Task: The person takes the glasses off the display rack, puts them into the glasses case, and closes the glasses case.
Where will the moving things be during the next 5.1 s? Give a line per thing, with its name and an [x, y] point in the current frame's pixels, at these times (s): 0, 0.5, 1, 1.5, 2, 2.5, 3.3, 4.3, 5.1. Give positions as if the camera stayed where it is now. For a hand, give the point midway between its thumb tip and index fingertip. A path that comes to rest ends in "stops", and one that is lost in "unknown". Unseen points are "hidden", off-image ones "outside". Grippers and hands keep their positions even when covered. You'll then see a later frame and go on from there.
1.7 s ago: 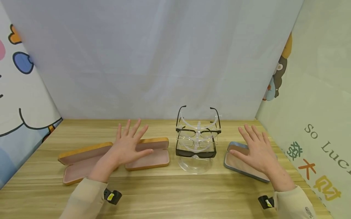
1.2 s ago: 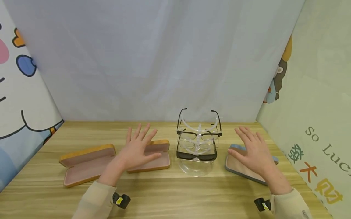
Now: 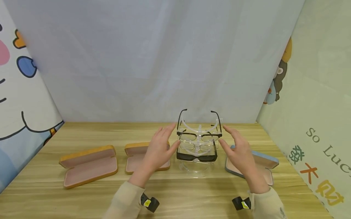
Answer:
black-framed glasses: [200, 135] [200, 135] [199, 135] [201, 135] [204, 133] [207, 134] [209, 138] [219, 144] [234, 154]
left hand: [176, 130] [180, 130] [179, 130] [181, 129] [183, 129] [185, 130] [187, 133] [198, 139] [212, 146]
right hand: [216, 131] [214, 133] [214, 134] [215, 133] [220, 131] [223, 134] [225, 140] [236, 145] [248, 153]

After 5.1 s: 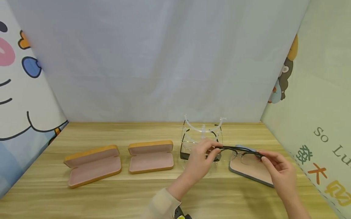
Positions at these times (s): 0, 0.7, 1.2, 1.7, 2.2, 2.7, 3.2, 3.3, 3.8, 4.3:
black-framed glasses: [239, 153] [250, 161] [254, 167] [255, 169] [257, 169] [255, 169] [252, 168] stops
left hand: [217, 146] [226, 155] [229, 159] [230, 160] [234, 159] [236, 159] [234, 160] [234, 160] [235, 162] [234, 159]
right hand: [254, 152] [264, 158] [265, 161] [266, 162] [267, 164] [264, 167] [263, 167] [264, 167] [265, 167] [272, 164]

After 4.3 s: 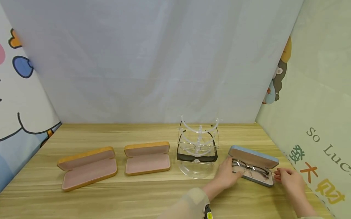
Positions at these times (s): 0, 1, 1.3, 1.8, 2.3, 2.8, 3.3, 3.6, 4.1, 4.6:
blue glasses case: [253, 166] [251, 167] [251, 167] [253, 168] [253, 167] [253, 168] [251, 168] [260, 172] stops
left hand: [231, 160] [230, 149] [230, 148] [230, 151] [229, 153] [228, 157] [228, 162] [224, 164] [208, 157] [190, 145]
right hand: [270, 164] [267, 159] [266, 161] [266, 165] [265, 168] [263, 168] [258, 157] [245, 151] [228, 144] [217, 143]

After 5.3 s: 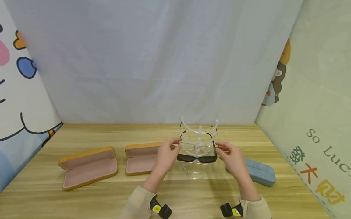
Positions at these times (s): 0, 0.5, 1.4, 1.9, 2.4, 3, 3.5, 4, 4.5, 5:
thin metal-framed glasses: [198, 147] [199, 145] [201, 141] [204, 139] [204, 139] [205, 138] [204, 139] [202, 139] [201, 140] [191, 142]
left hand: [179, 139] [179, 140] [178, 133] [178, 132] [176, 133] [177, 133] [177, 133] [176, 133] [175, 133] [167, 136]
right hand: [211, 143] [213, 143] [217, 139] [222, 137] [226, 139] [227, 138] [226, 139] [224, 138] [223, 138] [211, 140]

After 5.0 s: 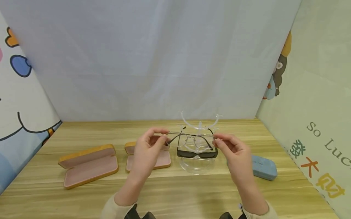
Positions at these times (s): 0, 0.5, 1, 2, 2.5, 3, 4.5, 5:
thin metal-framed glasses: [190, 139] [175, 145] [163, 150] [152, 156] [148, 157] [147, 158] [148, 162] [148, 162]
left hand: [167, 133] [154, 141] [144, 146] [136, 151] [132, 152] [133, 153] [130, 146] [132, 149]
right hand: [211, 136] [195, 141] [181, 146] [169, 149] [164, 150] [162, 153] [161, 147] [161, 151]

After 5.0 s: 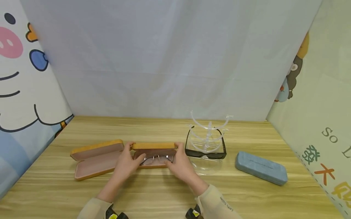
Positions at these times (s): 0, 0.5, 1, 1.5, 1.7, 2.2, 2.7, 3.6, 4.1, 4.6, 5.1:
left hand: [140, 145] [140, 145] [140, 147] [140, 148] [140, 148] [140, 149] [140, 151] [148, 150] [170, 146] [185, 144] [188, 146]
right hand: [168, 149] [169, 148] [170, 147] [169, 148] [170, 148] [169, 149] [170, 152] [186, 152] [206, 149] [218, 145] [218, 145]

